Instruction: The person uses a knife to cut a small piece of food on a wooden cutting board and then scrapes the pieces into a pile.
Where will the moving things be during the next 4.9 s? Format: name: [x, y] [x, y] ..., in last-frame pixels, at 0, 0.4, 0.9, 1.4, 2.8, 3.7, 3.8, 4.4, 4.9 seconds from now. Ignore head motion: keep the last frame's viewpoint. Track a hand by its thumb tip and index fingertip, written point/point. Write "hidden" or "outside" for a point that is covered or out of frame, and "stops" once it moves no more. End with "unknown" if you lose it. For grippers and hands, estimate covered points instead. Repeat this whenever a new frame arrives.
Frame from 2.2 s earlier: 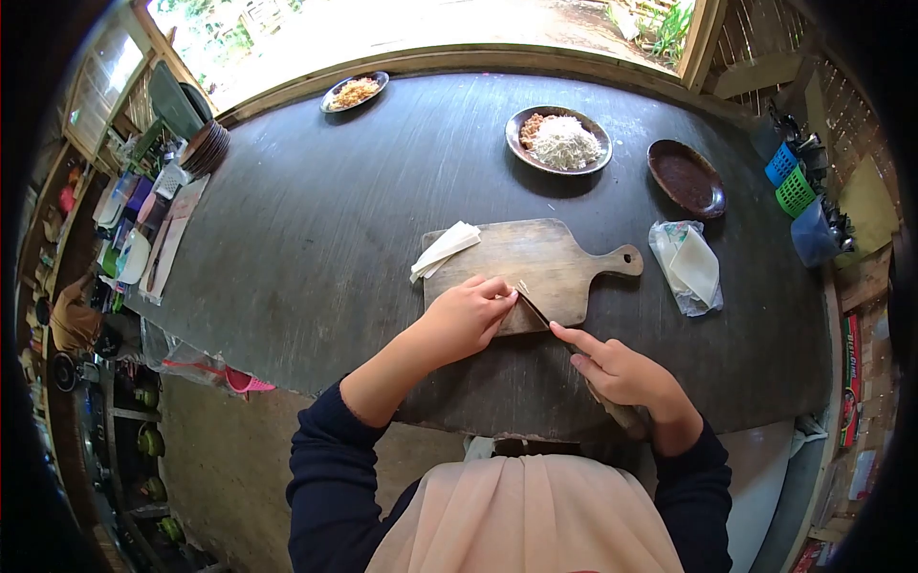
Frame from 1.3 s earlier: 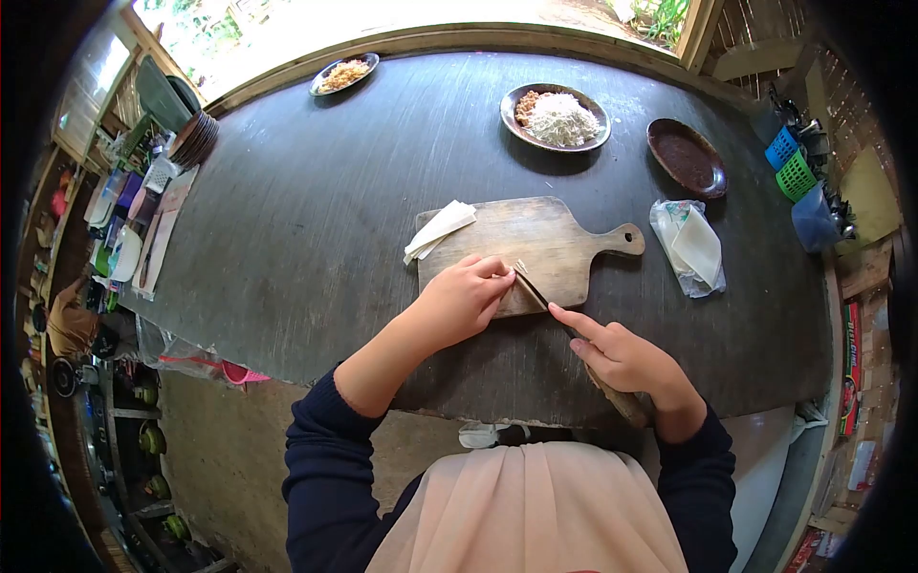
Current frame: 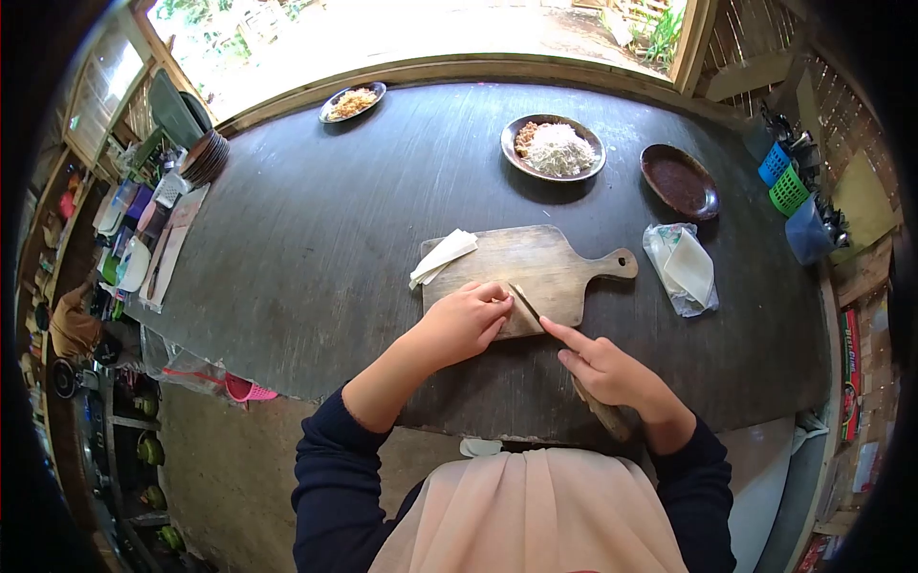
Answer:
kitchen knife with wooden handle: [538, 317] [536, 324] [530, 317] [537, 324] [545, 324] stops
left hand: [500, 320]/[511, 304] [502, 321]/[511, 304] [497, 317]/[510, 304] [492, 318]/[510, 304] [490, 330]/[509, 303] stops
right hand: [563, 355]/[543, 318] [562, 365]/[542, 327] [555, 357]/[537, 320] [563, 361]/[544, 324] [576, 372]/[558, 331] [586, 362]/[563, 335] [589, 361]/[565, 336] [595, 369]/[570, 345] [585, 365]/[563, 339]

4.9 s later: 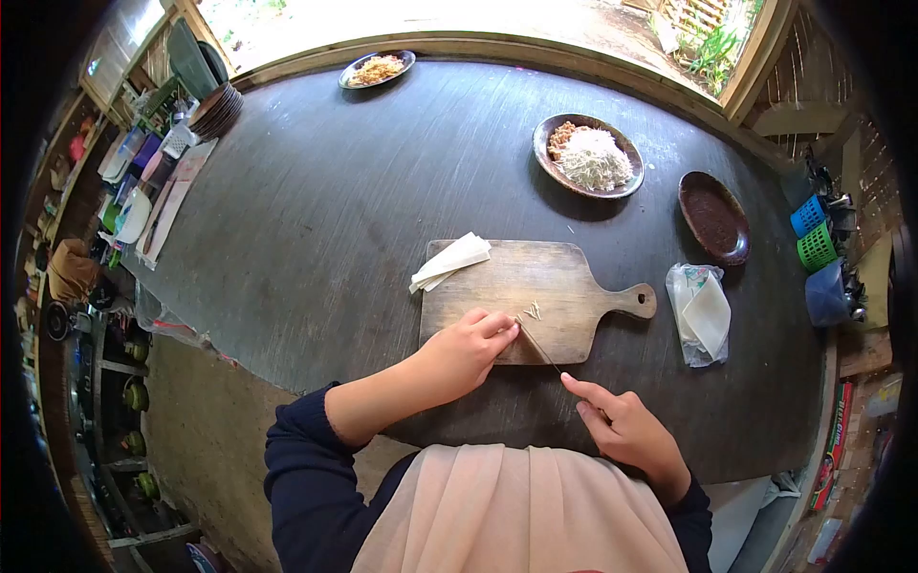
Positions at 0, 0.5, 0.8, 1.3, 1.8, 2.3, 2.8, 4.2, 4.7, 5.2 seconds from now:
left hand: [490, 355]/[516, 330] [486, 355]/[514, 328] [487, 356]/[515, 327] [505, 357]/[514, 328] [507, 362]/[515, 328] [510, 366]/[513, 330] stops

